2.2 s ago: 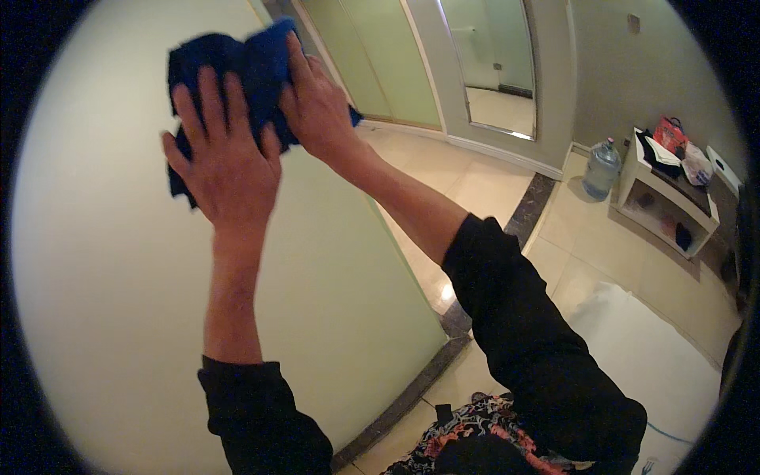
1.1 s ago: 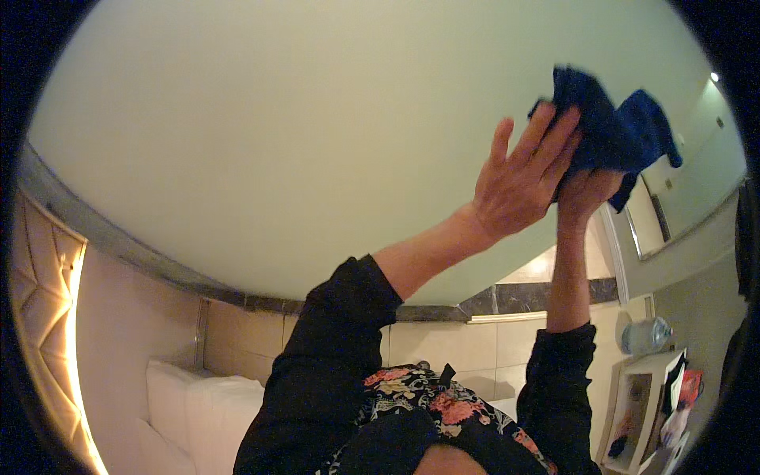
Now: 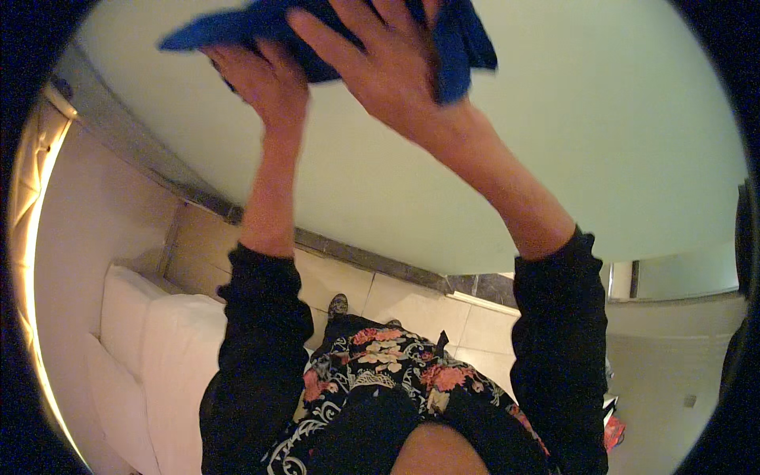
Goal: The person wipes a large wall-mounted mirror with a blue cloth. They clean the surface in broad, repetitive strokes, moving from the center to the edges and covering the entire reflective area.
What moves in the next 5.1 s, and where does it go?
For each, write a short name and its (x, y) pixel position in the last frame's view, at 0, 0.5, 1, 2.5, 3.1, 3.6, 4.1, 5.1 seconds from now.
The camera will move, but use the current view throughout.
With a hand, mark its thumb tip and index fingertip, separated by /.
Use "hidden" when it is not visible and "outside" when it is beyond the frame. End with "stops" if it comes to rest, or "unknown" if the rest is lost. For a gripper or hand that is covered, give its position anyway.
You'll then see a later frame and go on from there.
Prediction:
blue cleaning cloth: (332, 36) (327, 154) (394, 203) (599, 243) (504, 264) (602, 244) (486, 237) (322, 187)
left hand: (272, 36)/(241, 26) (281, 154)/(273, 146) (374, 188)/(377, 191) (589, 247)/(573, 243) (499, 262)/(488, 258) (589, 246)/(577, 245) (453, 242)/(448, 242) (313, 190)/(309, 188)
right hand: (344, 68)/(318, 28) (322, 156)/(307, 152) (399, 231)/(389, 211) (593, 259)/(606, 250) (504, 266)/(509, 260) (607, 245)/(620, 245) (472, 245)/(486, 233) (337, 199)/(331, 180)

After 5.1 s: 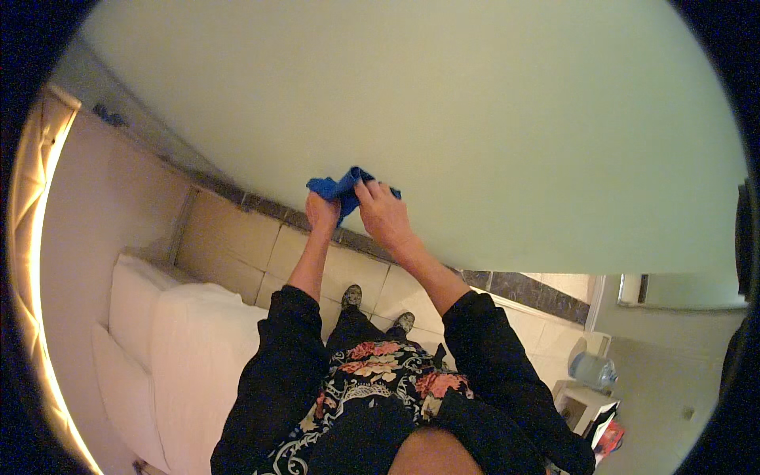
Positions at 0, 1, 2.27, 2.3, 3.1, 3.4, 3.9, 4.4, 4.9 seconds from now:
blue cleaning cloth: (347, 188) (520, 206) (545, 244) (544, 244) (568, 243) (556, 240) (621, 229) (649, 230) (568, 216)
left hand: (335, 189)/(331, 187) (500, 192)/(502, 178) (534, 245)/(531, 237) (533, 244)/(529, 235) (549, 238)/(549, 225) (552, 247)/(539, 238) (578, 211)/(580, 194) (610, 219)/(608, 197) (527, 225)/(526, 203)
right hand: (365, 202)/(358, 183) (542, 223)/(555, 219) (557, 245)/(566, 245) (556, 243)/(566, 244) (583, 239)/(598, 244) (573, 245)/(577, 245) (633, 226)/(651, 238) (651, 220)/(672, 234) (565, 232)/(594, 220)

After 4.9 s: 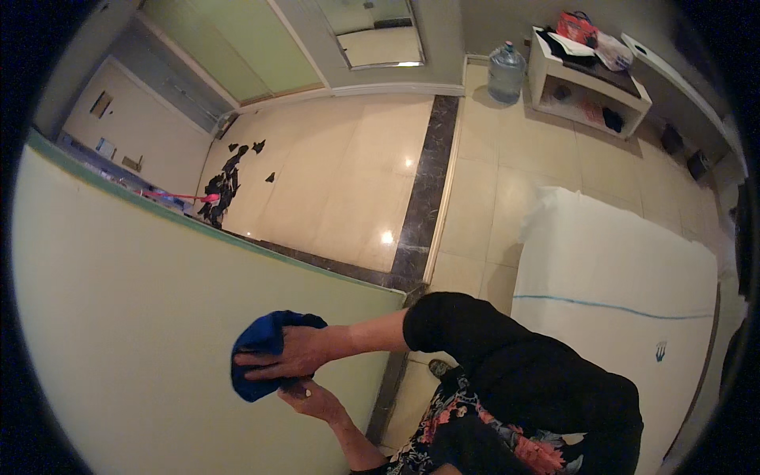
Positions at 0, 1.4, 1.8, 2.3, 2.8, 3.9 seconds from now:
blue cleaning cloth: (267, 348) (110, 363) (229, 309) (317, 313) (334, 311) (451, 171)
left hand: (292, 380)/(275, 380) (120, 330)/(64, 350) (239, 317)/(215, 308) (325, 331)/(318, 319) (343, 333)/(336, 322) (426, 188)/(433, 191)
right hand: (276, 376)/(245, 377) (83, 300)/(44, 274) (228, 282)/(204, 262) (325, 290)/(322, 273) (340, 289)/(338, 281) (467, 129)/(448, 139)

